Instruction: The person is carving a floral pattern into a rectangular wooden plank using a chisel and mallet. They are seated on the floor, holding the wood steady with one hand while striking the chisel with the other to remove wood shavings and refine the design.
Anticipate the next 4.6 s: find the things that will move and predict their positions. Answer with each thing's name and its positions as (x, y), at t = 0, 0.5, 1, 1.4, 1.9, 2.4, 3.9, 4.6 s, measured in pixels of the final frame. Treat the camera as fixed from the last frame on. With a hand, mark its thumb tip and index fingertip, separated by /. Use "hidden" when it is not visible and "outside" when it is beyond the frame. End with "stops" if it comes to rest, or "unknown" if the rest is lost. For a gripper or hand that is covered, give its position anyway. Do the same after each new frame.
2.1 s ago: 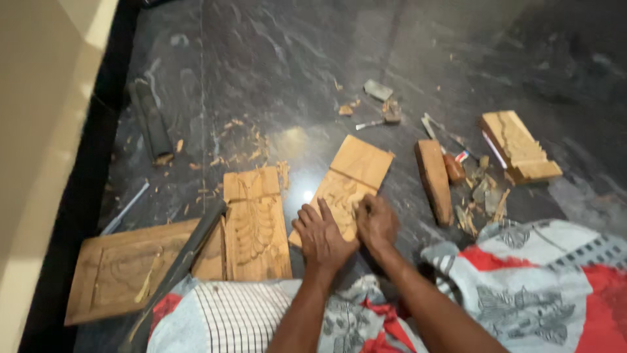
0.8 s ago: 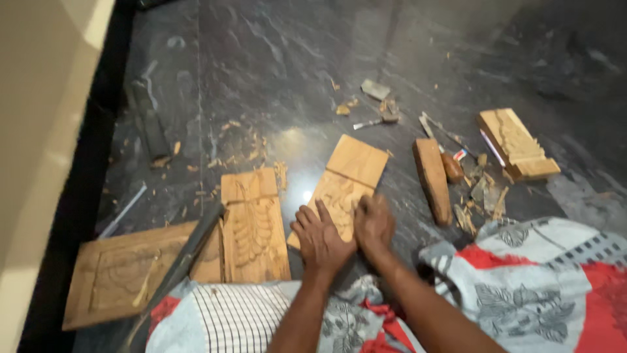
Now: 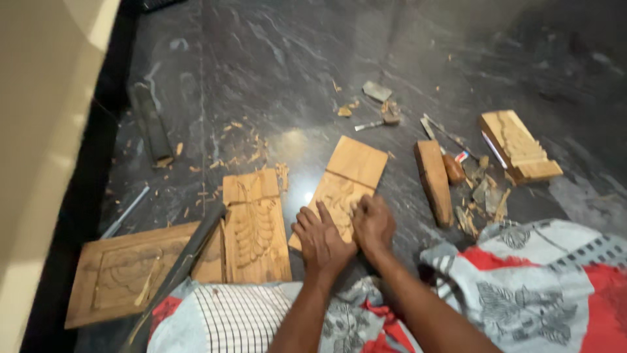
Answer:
small folded sandpaper piece: (355, 207) (352, 202) (388, 194) (365, 199) (361, 197) (355, 206) (349, 202) (350, 214)
right hand: (353, 196)/(360, 201) (351, 199)/(358, 202) (391, 194)/(391, 190) (372, 196)/(369, 188) (362, 197)/(367, 197) (356, 199)/(357, 201) (349, 205)/(352, 206) (348, 208)/(351, 207)

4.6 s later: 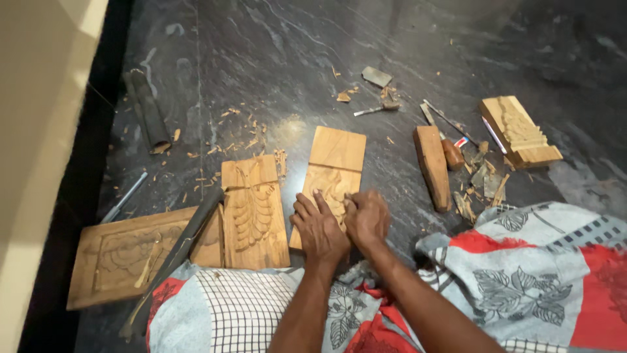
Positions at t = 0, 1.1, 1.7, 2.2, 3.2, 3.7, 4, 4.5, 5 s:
small folded sandpaper piece: (348, 203) (345, 200) (343, 189) (345, 187) hidden hidden hidden hidden hidden

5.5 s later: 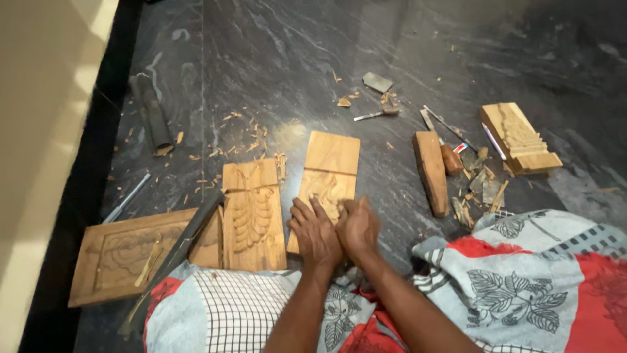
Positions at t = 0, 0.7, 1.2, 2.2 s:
small folded sandpaper piece: (342, 210) (338, 197) (373, 184) (342, 197)
left hand: (338, 216)/(307, 193) (341, 223)/(306, 196) (353, 232)/(307, 196) (355, 232)/(308, 195)
right hand: (341, 198)/(343, 194) (340, 201)/(338, 197) (375, 182)/(372, 179) (345, 207)/(339, 200)

